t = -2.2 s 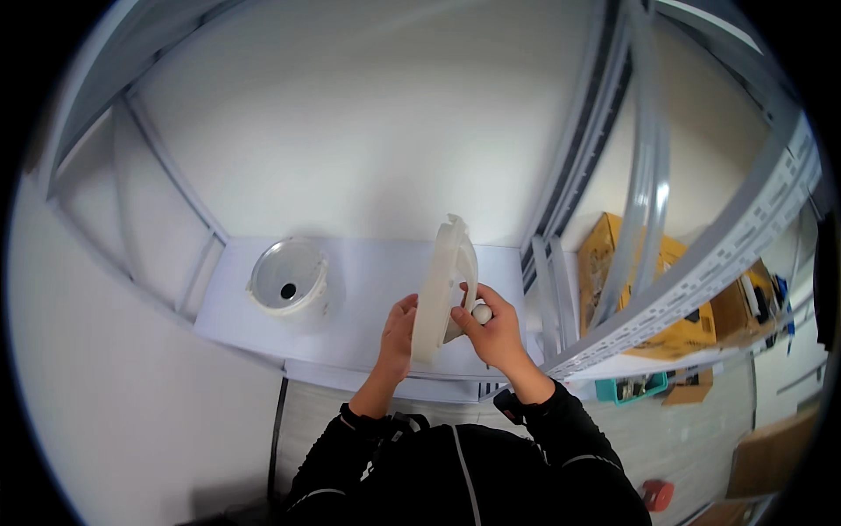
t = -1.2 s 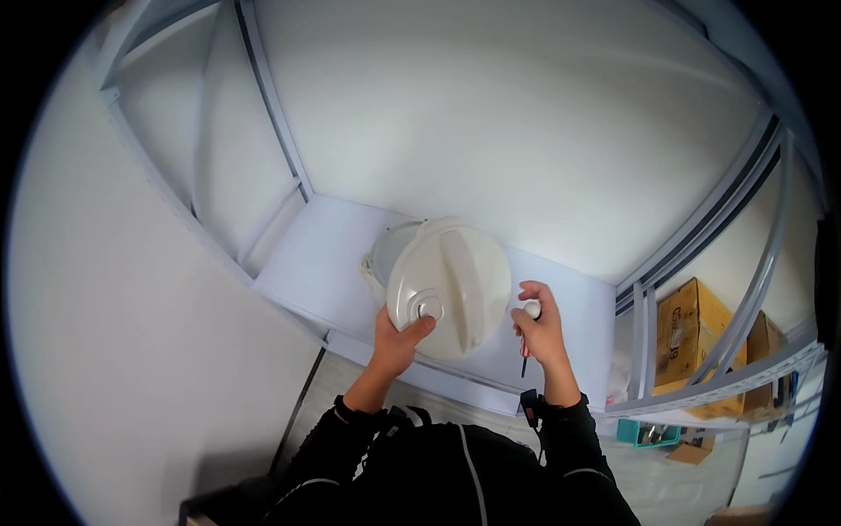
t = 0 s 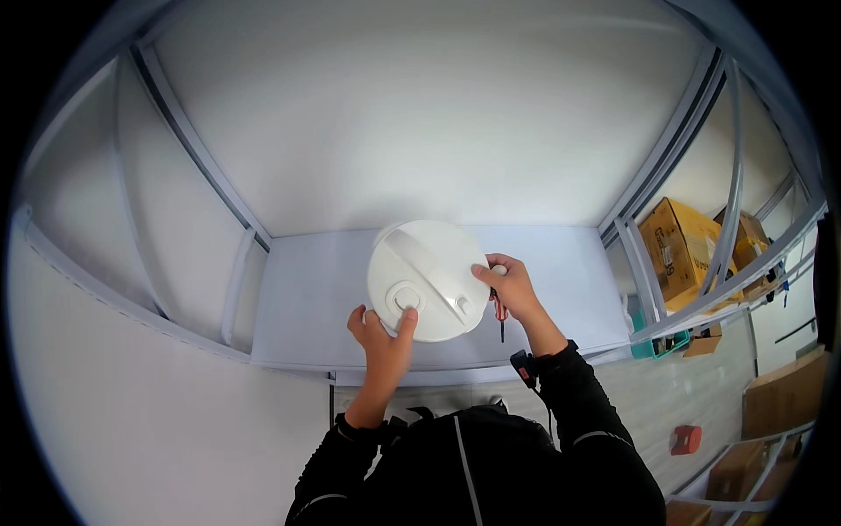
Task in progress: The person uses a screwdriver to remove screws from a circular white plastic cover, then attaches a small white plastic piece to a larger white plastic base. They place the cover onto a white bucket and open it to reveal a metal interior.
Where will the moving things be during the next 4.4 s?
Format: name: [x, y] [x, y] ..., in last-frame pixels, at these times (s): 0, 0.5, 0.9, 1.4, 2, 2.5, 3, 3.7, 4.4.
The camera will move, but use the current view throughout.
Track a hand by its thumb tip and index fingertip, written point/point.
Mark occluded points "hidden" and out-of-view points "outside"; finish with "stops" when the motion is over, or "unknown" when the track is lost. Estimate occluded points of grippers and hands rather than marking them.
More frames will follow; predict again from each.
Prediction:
red-handled screwdriver: [501, 302] [496, 263] [501, 263] [515, 309] [509, 295] [512, 293] [508, 290] [507, 288] [491, 281]
left hand: [410, 312]/[383, 305] [424, 313]/[398, 312] [438, 315]/[400, 313] [378, 283]/[364, 274] [410, 302]/[385, 285] [408, 300]/[390, 280] [404, 308]/[370, 291] [403, 307]/[371, 287] [420, 305]/[368, 286]
right hand: [473, 268]/[478, 261] [459, 240]/[458, 239] [464, 247]/[463, 248] [472, 287]/[472, 293] [470, 262]/[466, 245] [471, 265]/[467, 245] [467, 267]/[464, 247] [465, 272]/[462, 246] [466, 290]/[465, 252]

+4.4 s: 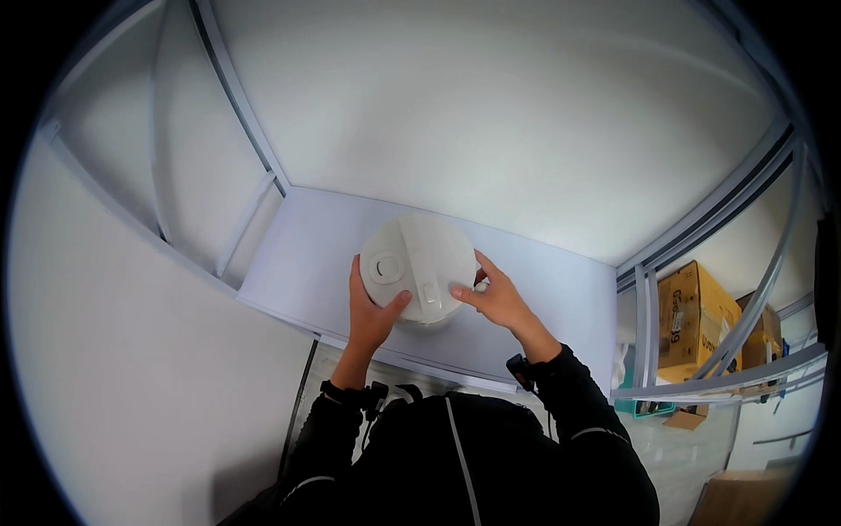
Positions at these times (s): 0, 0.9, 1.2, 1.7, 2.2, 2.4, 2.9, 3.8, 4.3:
red-handled screwdriver: [484, 289] [502, 293] [501, 318] [501, 319] [512, 300] stops
left hand: [404, 292]/[361, 258] [396, 283]/[358, 248] [389, 278]/[357, 249] [393, 276]/[360, 246] [389, 278]/[359, 247] [387, 277]/[363, 244] [383, 275]/[360, 244] [383, 255]/[385, 222] [381, 262]/[379, 226]
right hand: [452, 292]/[467, 252] [482, 289]/[499, 250] [492, 308]/[502, 273] [485, 313]/[480, 297] [495, 303]/[488, 287] [492, 300]/[489, 284] [458, 279]/[468, 250] [368, 284]/[392, 260] [371, 277]/[402, 267]

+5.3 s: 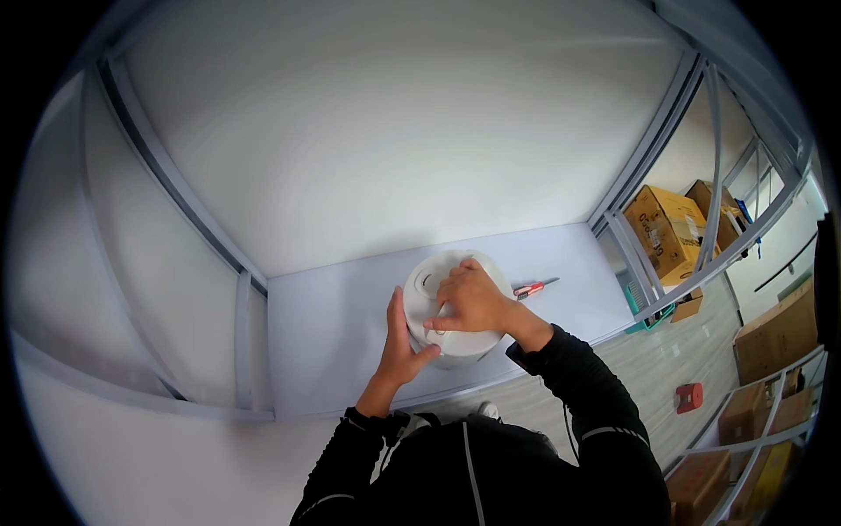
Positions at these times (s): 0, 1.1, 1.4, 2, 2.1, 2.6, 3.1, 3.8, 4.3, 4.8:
round white rice cooker lid: [457, 301] [471, 271] [495, 243] [503, 227] [498, 224] [499, 205] stops
white rice cooker body with metal interior: [455, 331] [450, 314] [448, 312] [445, 315] [446, 316] [467, 304] stops
red-handled screwdriver: [532, 288] [532, 288] [532, 288] [532, 288] [532, 288] [524, 291] [572, 261] [491, 293] [492, 291] [520, 289]
left hand: [439, 343]/[397, 290] [431, 348]/[402, 298] [424, 345]/[394, 303] [421, 340]/[388, 312] [425, 342]/[391, 317] [458, 336]/[416, 323] [471, 345]/[425, 323] [482, 354]/[433, 318] stops
right hand: [431, 327]/[448, 308] [461, 234]/[467, 259] [505, 183]/[487, 201] [526, 179]/[492, 198] [527, 185]/[500, 204] [523, 301]/[512, 288] [560, 272]/[577, 238] [487, 304]/[485, 272] [487, 302]/[489, 270] [514, 291]/[534, 269]

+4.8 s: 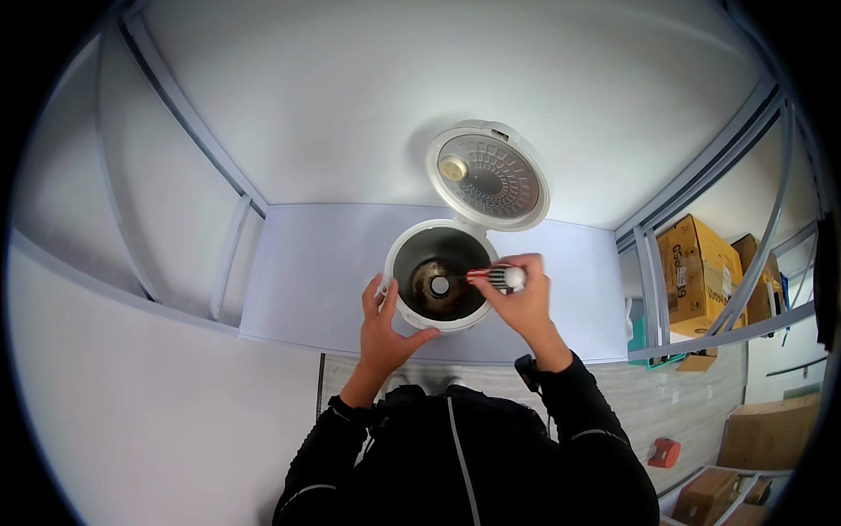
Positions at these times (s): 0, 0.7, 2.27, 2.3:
round white rice cooker lid: [488, 176] [503, 173] [711, 481] [711, 481]
red-handled screwdriver: [489, 277] [553, 284] [681, 509] [681, 509]
left hand: [433, 333]/[394, 279] [457, 337]/[404, 287] [417, 347]/[379, 308] [413, 350]/[376, 312]
right hand: [482, 277]/[512, 260] [557, 285]/[565, 279] unknown

